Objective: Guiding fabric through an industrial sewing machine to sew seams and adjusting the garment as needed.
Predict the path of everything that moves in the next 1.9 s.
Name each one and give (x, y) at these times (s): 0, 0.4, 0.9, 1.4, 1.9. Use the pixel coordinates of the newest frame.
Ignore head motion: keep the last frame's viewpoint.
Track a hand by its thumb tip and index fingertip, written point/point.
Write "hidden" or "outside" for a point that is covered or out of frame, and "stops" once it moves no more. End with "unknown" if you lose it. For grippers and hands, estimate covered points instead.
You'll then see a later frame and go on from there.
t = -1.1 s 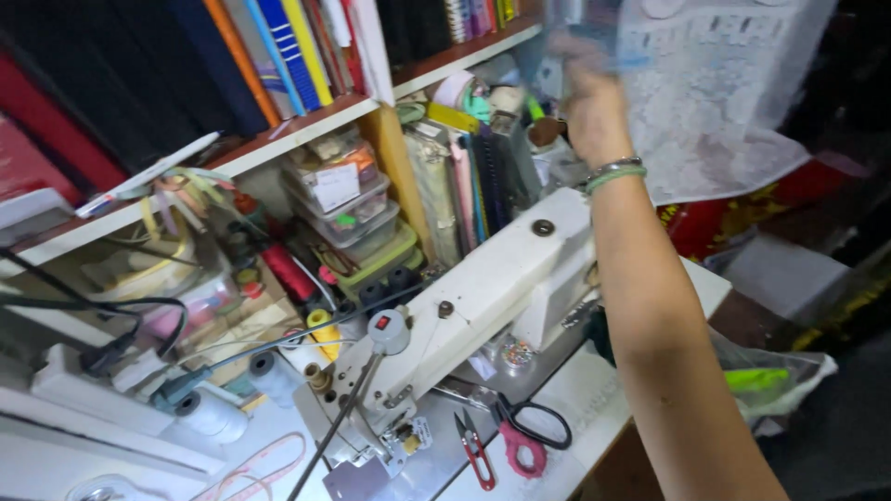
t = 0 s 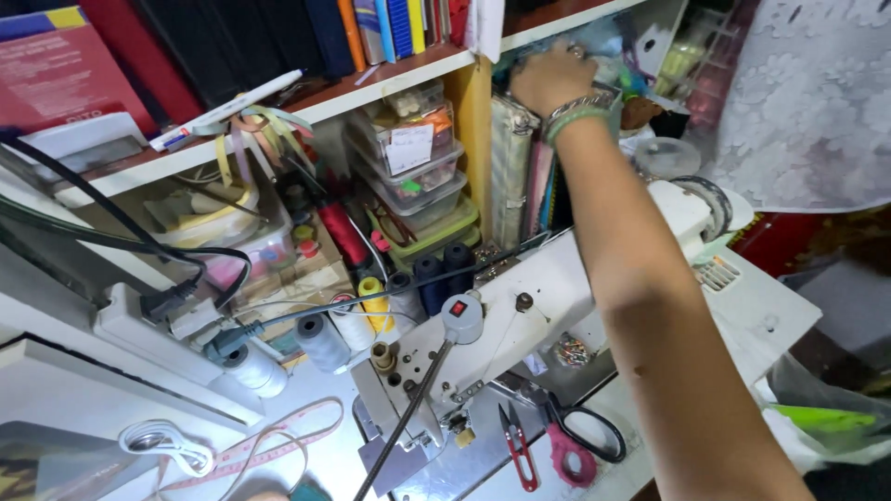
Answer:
gooseneck sewing lamp with dark gray head: (381, 459) (381, 459) (381, 459) (259, 478) (312, 435)
right hand: (518, 66)/(536, 67) (548, 99)/(562, 81) outside/(332, 481) outside outside

